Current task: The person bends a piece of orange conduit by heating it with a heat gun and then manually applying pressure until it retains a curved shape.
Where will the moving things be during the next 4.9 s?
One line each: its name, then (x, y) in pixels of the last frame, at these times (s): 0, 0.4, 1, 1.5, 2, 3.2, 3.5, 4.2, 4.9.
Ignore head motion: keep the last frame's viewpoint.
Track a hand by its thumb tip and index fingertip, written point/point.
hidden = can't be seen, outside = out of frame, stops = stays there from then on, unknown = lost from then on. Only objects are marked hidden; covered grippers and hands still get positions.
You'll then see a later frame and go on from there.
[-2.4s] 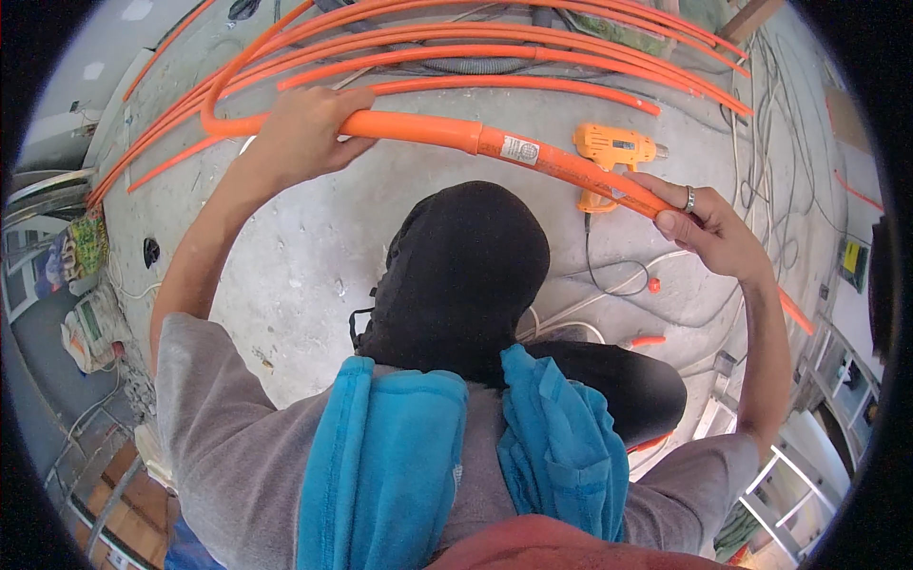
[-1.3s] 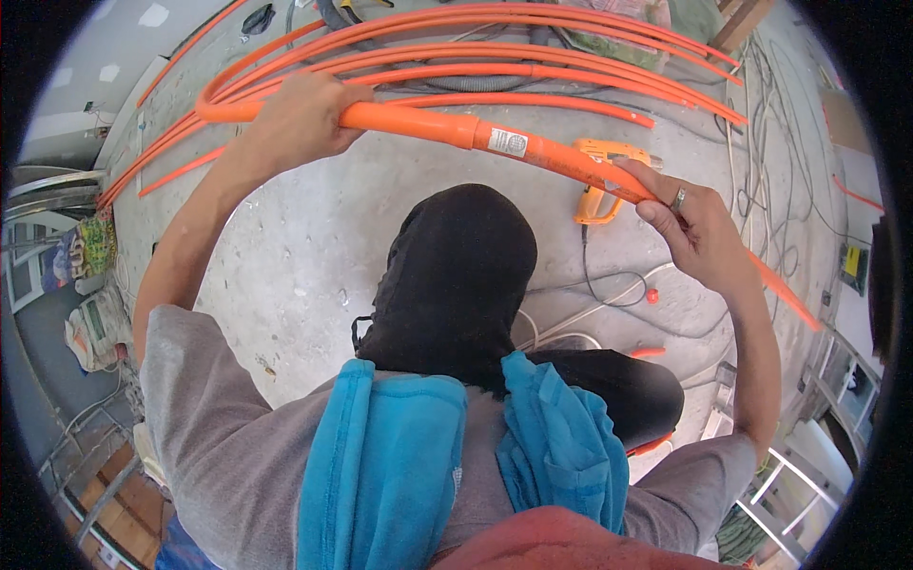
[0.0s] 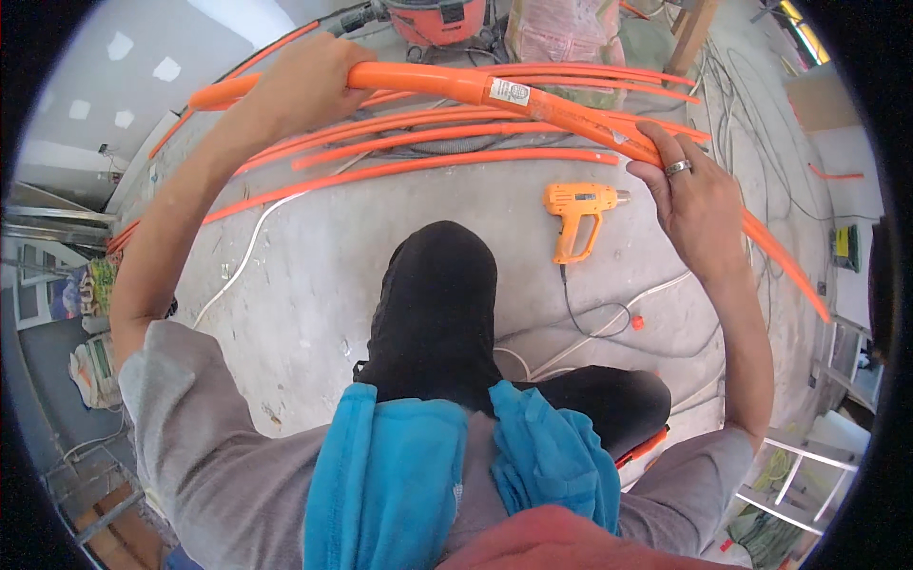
long bent orange conduit: (200, 100) (211, 99) (211, 87) (173, 70) (195, 88) (259, 69) (299, 100) (352, 108) outside
short straight orange conduit: (692, 174) (684, 195) (671, 221) (736, 183) (674, 211) (726, 215) (697, 231) (709, 285) (619, 205)
left hand: (363, 92)/(371, 71) (380, 108)/(390, 88) (383, 108)/(383, 92) (390, 47)/(399, 34) (412, 105)/(429, 80) (483, 89)/(463, 75) (474, 124)/(458, 111) (511, 161)/(493, 148) (437, 53)/(438, 37)
right hand: (626, 168)/(652, 135) (624, 172)/(648, 158) (598, 215)/(610, 186) (672, 141)/(694, 130) (625, 215)/(654, 212) (671, 173)/(679, 164) (623, 189)/(637, 176) (630, 226)/(635, 209) (553, 147)/(571, 147)

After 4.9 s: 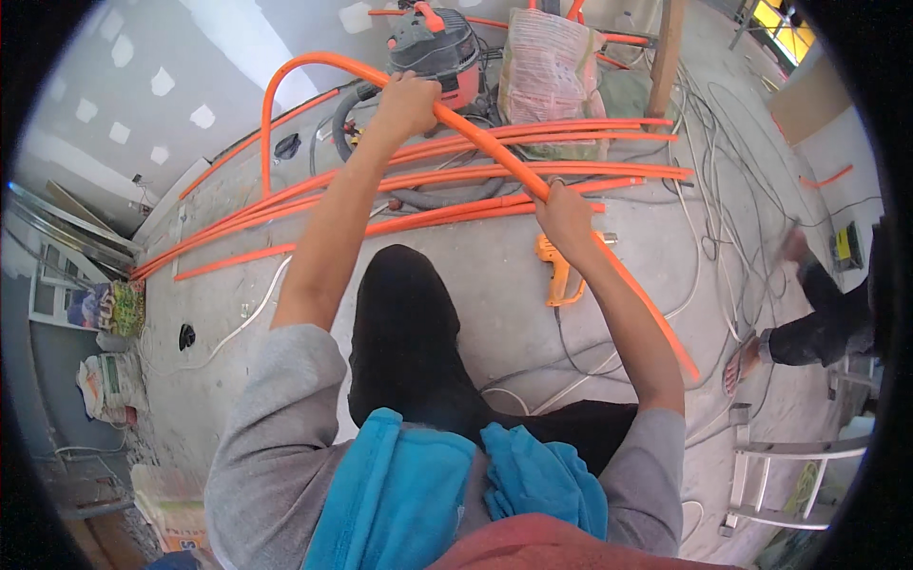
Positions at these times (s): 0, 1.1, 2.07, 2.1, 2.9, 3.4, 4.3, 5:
long bent orange conduit: (294, 63) (310, 19) (296, 24) (294, 24) (341, 24) outside outside outside
short straight orange conduit: (596, 239) (621, 225) (635, 246) (637, 246) (627, 256) (603, 258) (616, 250) (607, 256)
left hand: (433, 119)/(433, 105) (419, 30)/(420, 62) (448, 55)/(441, 74) (447, 57)/(441, 73) (448, 47)/(432, 71) (468, 47)/(449, 73) (494, 44)/(473, 73) (471, 40)/(452, 70)
right hand: (533, 194)/(550, 193) (557, 193)/(579, 202) (570, 192)/(588, 194) (567, 189)/(588, 191) (573, 207)/(583, 207) (550, 233)/(573, 245) (577, 213)/(593, 230) (566, 220)/(577, 232)

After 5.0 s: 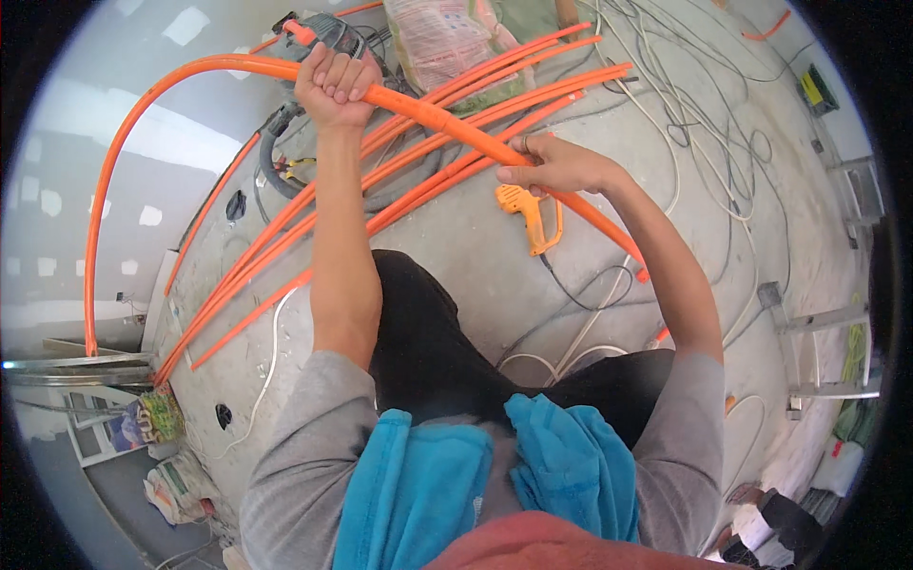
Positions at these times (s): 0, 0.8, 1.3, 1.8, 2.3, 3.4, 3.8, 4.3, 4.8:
long bent orange conduit: (178, 76) (188, 91) (154, 147) (214, 96) (257, 93) (200, 98) (202, 100) (183, 57) (195, 60)
short straight orange conduit: (559, 192) (543, 188) (664, 215) (694, 249) (693, 309) (619, 211) (614, 206) (603, 216) (601, 224)
left hand: (318, 46)/(315, 84) (322, 62)/(311, 93) (277, 108)/(278, 121) (312, 75)/(303, 94) (336, 58)/(322, 77) (366, 53)/(354, 77) (362, 54)/(349, 80) (357, 34)/(342, 66) (367, 43)/(350, 69)
right hand: (498, 175)/(520, 180) (482, 174)/(509, 179) (609, 186)/(613, 173) (668, 285)/(662, 273) (679, 346)/(691, 332) (599, 204)/(598, 170) (591, 202)/(591, 164) (587, 205)/(574, 193) (581, 216)/(573, 194)

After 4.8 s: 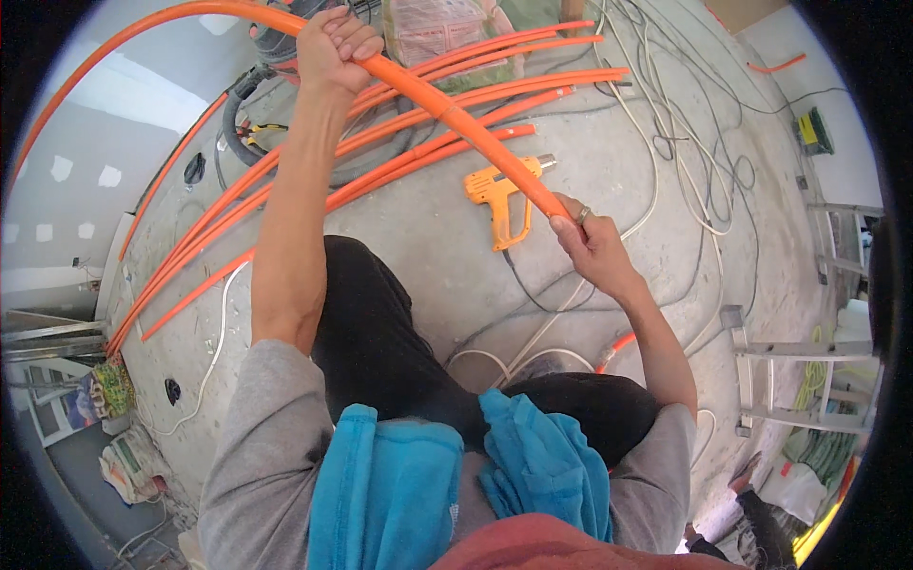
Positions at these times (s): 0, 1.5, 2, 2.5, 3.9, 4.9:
long bent orange conduit: (157, 19) (168, 31) (130, 26) (158, 7) (231, 1) outside
short straight orange conduit: (573, 232) (603, 206) (557, 244) (578, 214) (563, 232) (569, 218)
left hand: (347, 8)/(323, 35) (330, 5)/(311, 33) outside/(277, 36) outside/(304, 22) outside/(266, 22) outside/(336, 31)
right hand: (553, 222)/(547, 197) (547, 180)/(564, 159) (537, 200)/(541, 241) (532, 190)/(552, 195) (521, 206)/(536, 235) (517, 183)/(543, 193)

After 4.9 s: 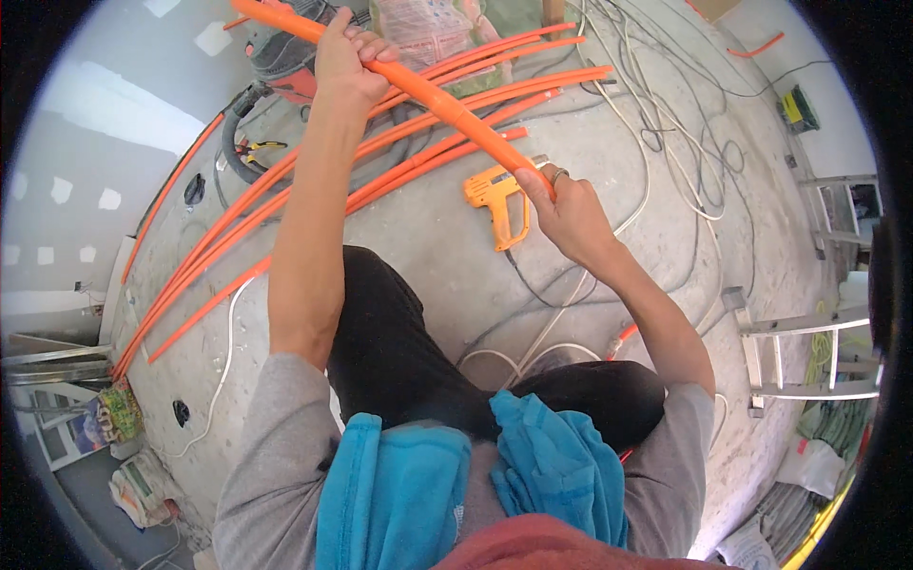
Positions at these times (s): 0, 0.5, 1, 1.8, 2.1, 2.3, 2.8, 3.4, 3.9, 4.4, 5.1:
long bent orange conduit: (254, 9) outside hidden hidden hidden hidden hidden outside hidden outside (201, 67)
short straight orange conduit: (571, 209) (576, 246) (696, 229) (715, 233) (736, 264) (744, 264) (708, 227) (655, 250) (679, 247) (686, 249) (602, 250)
left hand: (346, 11)/(341, 42) outside/(329, 19) unknown
right hand: (520, 178)/(544, 189) (547, 189)/(557, 235) (711, 232)/(678, 252) (683, 185)/(695, 209) (706, 243)/(723, 258) (715, 238)/(729, 258) (684, 161)/(682, 190) (621, 195)/(628, 216) (652, 208)/(655, 221) (644, 202)/(656, 199) (547, 233)/(570, 245)

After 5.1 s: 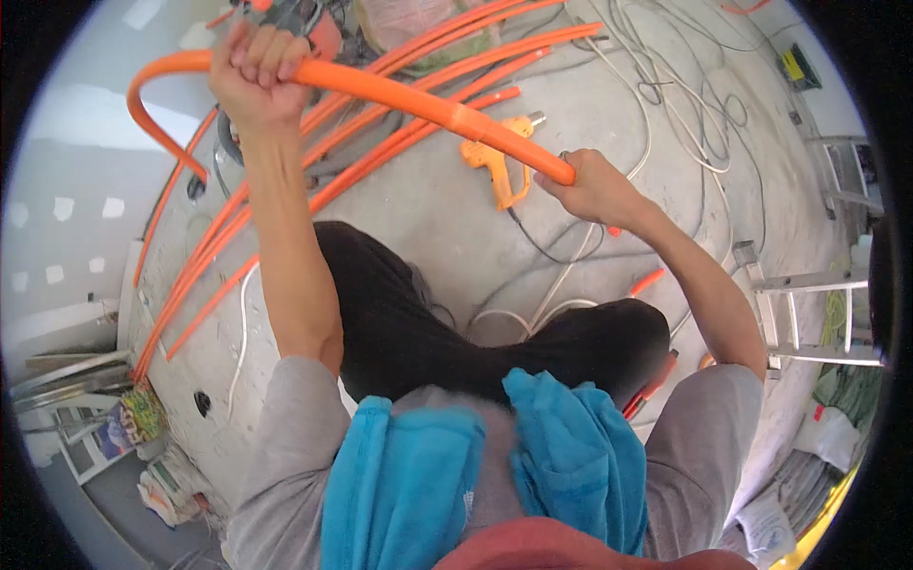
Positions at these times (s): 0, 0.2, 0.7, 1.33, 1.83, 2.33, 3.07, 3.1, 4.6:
short straight orange conduit: (599, 195) (590, 220) outside hidden hidden hidden hidden hidden hidden
right hand: (541, 181)/(566, 192) (524, 213)/(557, 223) outside unknown

